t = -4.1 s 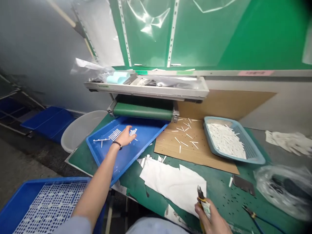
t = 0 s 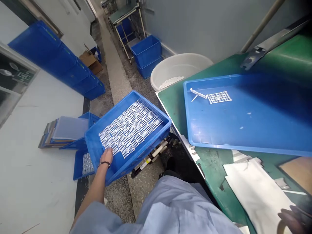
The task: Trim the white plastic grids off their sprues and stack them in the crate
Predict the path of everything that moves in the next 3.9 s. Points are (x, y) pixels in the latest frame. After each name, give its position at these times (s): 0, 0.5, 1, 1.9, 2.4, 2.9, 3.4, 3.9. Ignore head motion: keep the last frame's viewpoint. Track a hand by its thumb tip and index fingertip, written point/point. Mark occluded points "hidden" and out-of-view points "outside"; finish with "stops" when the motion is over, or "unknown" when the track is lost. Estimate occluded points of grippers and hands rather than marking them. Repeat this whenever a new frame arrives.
yellow-handled cutters: hidden outside outside outside (298, 231) (291, 222) (284, 218) (283, 221)
white plastic grid: (198, 94) (199, 95) (203, 92) (256, 197) (253, 192) (254, 194) (255, 195) (258, 193)
left hand: (112, 151)/(113, 151) (205, 101)/(209, 94) (227, 94)/(228, 85) outside (293, 227)/outside (289, 224)/outside stops

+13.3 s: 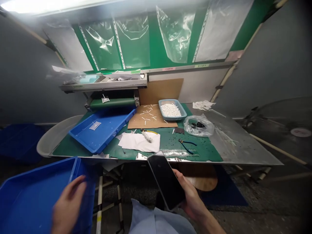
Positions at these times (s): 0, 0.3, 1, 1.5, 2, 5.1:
black smartphone: (166, 181) (159, 163) (159, 149) (139, 135) (133, 129) hidden
left hand: (85, 185)/(80, 176) (147, 158)/(140, 148) (157, 151)/(142, 138) (135, 135)/(131, 125) (127, 129)/(128, 121) unknown
right hand: (179, 173)/(168, 171) (170, 158)/(160, 159) (170, 146)/(161, 147) (145, 134)/(143, 134) (134, 133)/(137, 129) (158, 150)/(160, 154)

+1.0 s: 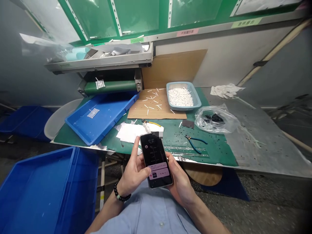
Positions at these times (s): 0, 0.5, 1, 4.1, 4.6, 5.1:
white plastic grid: (100, 84) (100, 84) (100, 84) hidden (133, 135) (133, 135)
black smartphone: (156, 160) (132, 137) (124, 128) hidden hidden hidden
left hand: (152, 166)/(137, 139) (126, 138)/(124, 120) (117, 128)/(121, 114) unknown
right hand: (171, 158)/(159, 155) (138, 138)/(138, 135) (124, 135)/(130, 127) (157, 150)/(159, 154) (147, 129)/(149, 122) (150, 123)/(146, 121)

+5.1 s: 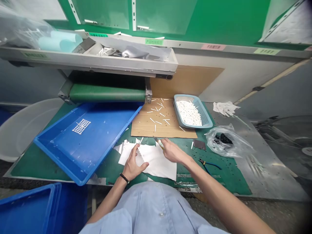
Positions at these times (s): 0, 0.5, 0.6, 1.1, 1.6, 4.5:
yellow-handled cutters: (160, 144) (150, 159) (149, 159) (149, 159) (149, 159) (175, 172)
white plastic grid: (139, 158) (141, 157) (140, 156) (140, 155) (139, 152) outside
left hand: (145, 162)/(138, 144) (146, 162)/(137, 143) (146, 162)/(138, 143) (146, 162)/(138, 143) (143, 161)/(135, 142) (80, 133)/(77, 131)
right hand: (167, 149)/(160, 144) (156, 168)/(152, 161) (156, 167)/(151, 161) (151, 163)/(149, 161) (150, 162)/(149, 161) (170, 178)/(172, 174)

